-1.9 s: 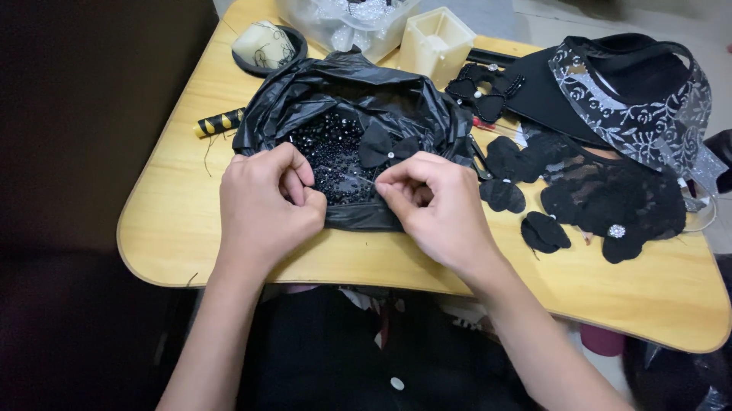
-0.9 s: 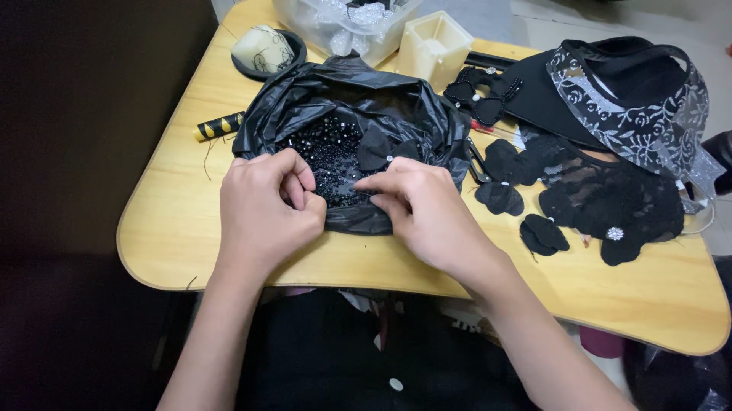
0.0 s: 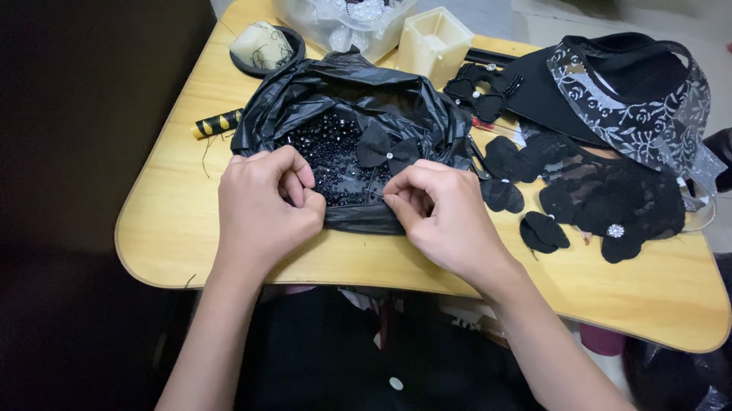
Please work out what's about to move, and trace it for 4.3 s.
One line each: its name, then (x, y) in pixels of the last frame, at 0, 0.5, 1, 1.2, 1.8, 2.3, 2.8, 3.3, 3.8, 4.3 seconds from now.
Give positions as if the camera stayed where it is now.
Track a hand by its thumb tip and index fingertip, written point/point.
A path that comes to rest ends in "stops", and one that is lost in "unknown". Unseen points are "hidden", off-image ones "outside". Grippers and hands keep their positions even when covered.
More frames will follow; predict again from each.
left hand: (307, 199)/(307, 193) (306, 199)/(307, 193) (307, 200)/(306, 193) (306, 199)/(307, 193) (306, 202)/(305, 195) (306, 201)/(306, 195) (307, 201)/(306, 194) (306, 200)/(305, 194) (307, 199)/(306, 193) (315, 182)/(313, 176)
right hand: (397, 199)/(386, 200) (394, 197)/(384, 195) (392, 200)/(382, 198) (390, 200)/(373, 185) (390, 204)/(383, 205) (392, 202)/(383, 203) (385, 197)/(362, 191) (390, 202)/(381, 203) (384, 201)/(365, 194) (394, 177)/(387, 163)

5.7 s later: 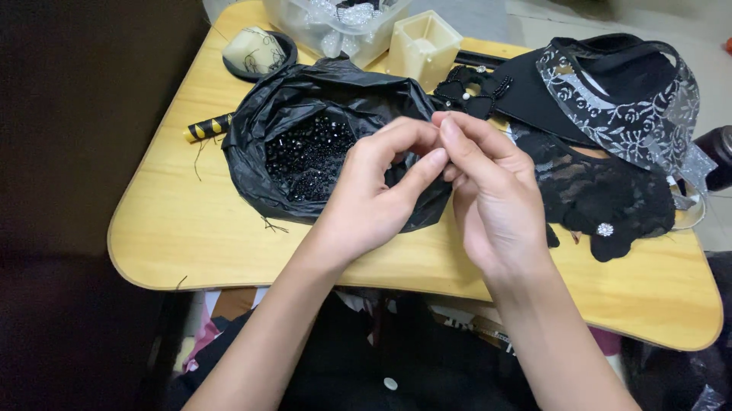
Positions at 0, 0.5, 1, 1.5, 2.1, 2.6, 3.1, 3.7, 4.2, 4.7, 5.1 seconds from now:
black fabric bow with rhinestone: hidden hidden hidden hidden hidden hidden (348, 110) (361, 125) (382, 129) (386, 131) (389, 130)
left hand: (444, 151)/(451, 158) (431, 170)/(427, 179) (416, 158)/(407, 172) (417, 164)/(411, 158) (387, 111)/(373, 122) (369, 124)/(385, 177) (345, 117)/(365, 120) (350, 126)/(341, 162) (369, 132)/(362, 164) (375, 134)/(371, 163) (394, 147)/(407, 169)
right hand: (449, 129)/(441, 116) (538, 89)/(534, 96) (414, 176)/(413, 153) (409, 187)/(415, 212) (425, 154)/(422, 167) (376, 192)/(388, 211) (397, 154)/(402, 170) (414, 156)/(416, 173) (403, 162)/(416, 172) (411, 149)/(417, 154) (410, 149)/(409, 151)

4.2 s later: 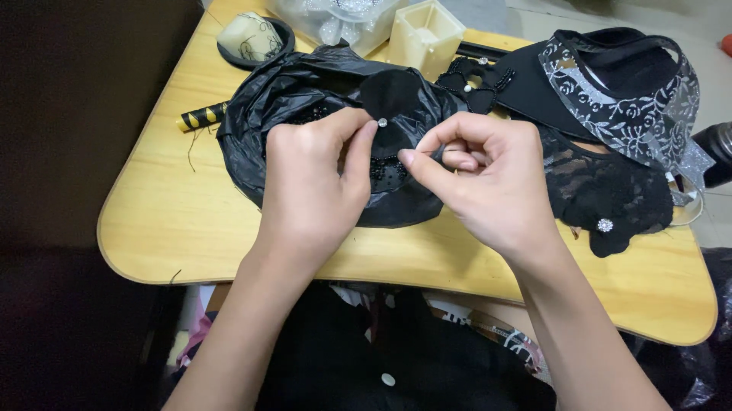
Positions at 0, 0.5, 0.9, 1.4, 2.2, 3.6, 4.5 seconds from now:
black fabric bow with rhinestone: (383, 121) (387, 123) (390, 121) (389, 129) (375, 146) (309, 119) (320, 121)
thin sewing needle with thread: hidden hidden hidden hidden (432, 141) (364, 132) (364, 132)
left hand: (370, 123)/(363, 157) (376, 126)/(371, 156) (395, 139)/(408, 162) (408, 163)/(413, 170) (372, 162)/(375, 177) (340, 122)/(346, 132) (347, 126)/(349, 127)
right hand: (404, 155)/(417, 165) (412, 141)/(418, 147) (411, 141)/(410, 144) (410, 145)/(410, 150) (432, 147)/(440, 163) (362, 151)/(361, 158) (354, 138)/(362, 156)

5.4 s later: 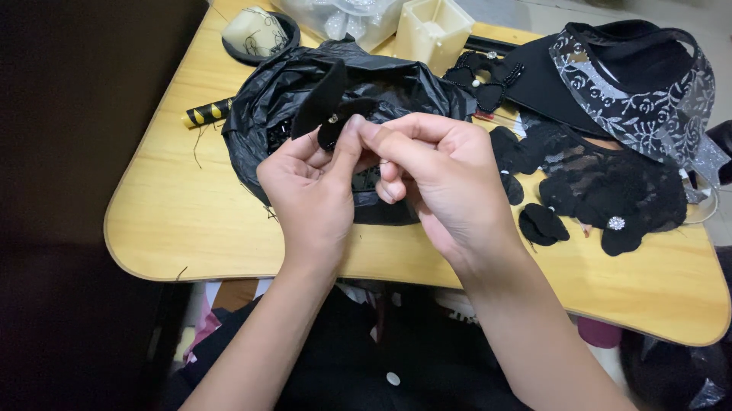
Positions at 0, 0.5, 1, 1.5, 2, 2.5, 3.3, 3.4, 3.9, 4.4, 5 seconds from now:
black fabric bow with rhinestone: (333, 118) (339, 119) (334, 112) (343, 117) (361, 117) (376, 146) (358, 144) (358, 143) (358, 144) (361, 146) (364, 148)
thin sewing needle with thread: hidden hidden hidden hidden hidden hidden (429, 137) (421, 137) (416, 138) stops
left hand: (358, 126)/(358, 125) (367, 128)/(367, 126) (373, 127)/(392, 140) (376, 141)/(389, 151) (389, 141)/(397, 153) (402, 164)/(377, 117) (394, 138)/(406, 153) (398, 135)/(411, 150) (397, 132)/(416, 147) (401, 136)/(417, 152) (406, 140)/(422, 155)
right hand: (362, 126)/(373, 145) (359, 152)/(372, 149) (429, 104)/(407, 126) (501, 84)/(477, 103) (425, 115)/(424, 115) (412, 153)/(418, 156) (436, 125)/(436, 125) (430, 132)/(427, 132) (431, 131)/(427, 134) (425, 134)/(421, 135) (417, 146)/(419, 136)

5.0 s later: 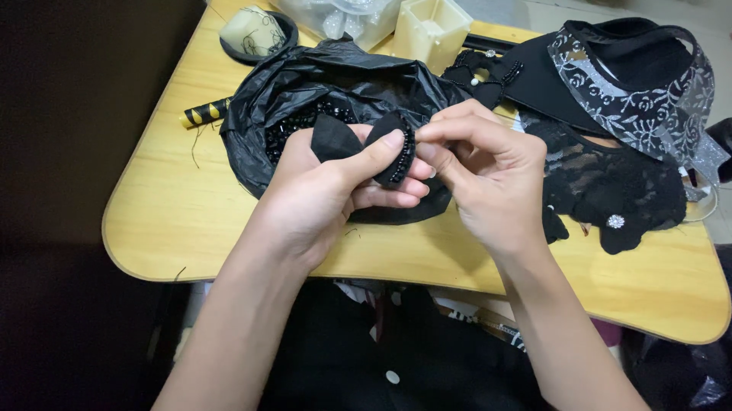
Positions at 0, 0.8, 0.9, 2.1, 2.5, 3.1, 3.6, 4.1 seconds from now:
left hand: (404, 138)/(420, 153) (405, 138)/(422, 148) (406, 138)/(423, 149) (400, 142)/(412, 153) (398, 145)/(401, 165) (383, 134)/(384, 138) stops
right hand: (416, 144)/(417, 135) (417, 144)/(420, 136) (418, 144)/(420, 136) (425, 138)/(428, 119) (412, 121)/(417, 135) (405, 140)/(410, 156) (401, 145)/(403, 164) (401, 143)/(402, 162)

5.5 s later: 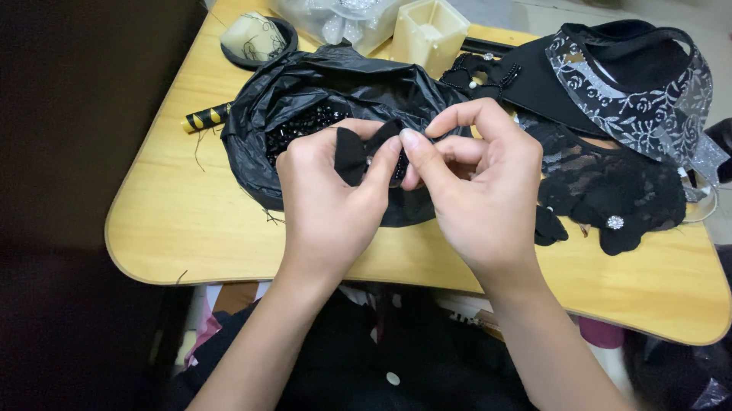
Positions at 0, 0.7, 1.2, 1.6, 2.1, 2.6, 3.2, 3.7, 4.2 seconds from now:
black fabric bow with rhinestone: (368, 158) (363, 154) (374, 159) (400, 172) (383, 159) (373, 104) (405, 95) (372, 153) (375, 153)
thin sewing needle with thread: hidden hidden (407, 114) (456, 108) (504, 101) (481, 98) (447, 92) (448, 79) (401, 130)
left hand: (397, 137)/(394, 141) (398, 138)/(396, 141) (413, 145)/(408, 143) (440, 174)/(440, 166) (419, 160)/(411, 148) (375, 115)/(345, 81) (336, 123)/(336, 47) (376, 137)/(370, 127) (373, 120)/(377, 127)
right hand: (406, 133)/(430, 137) (401, 141)/(406, 124) (404, 145)/(426, 122) (452, 143)/(441, 150) (522, 81)/(512, 89) (503, 52)/(489, 65) (419, 107)/(423, 115) (440, 102)/(442, 110) (408, 139)/(405, 133)

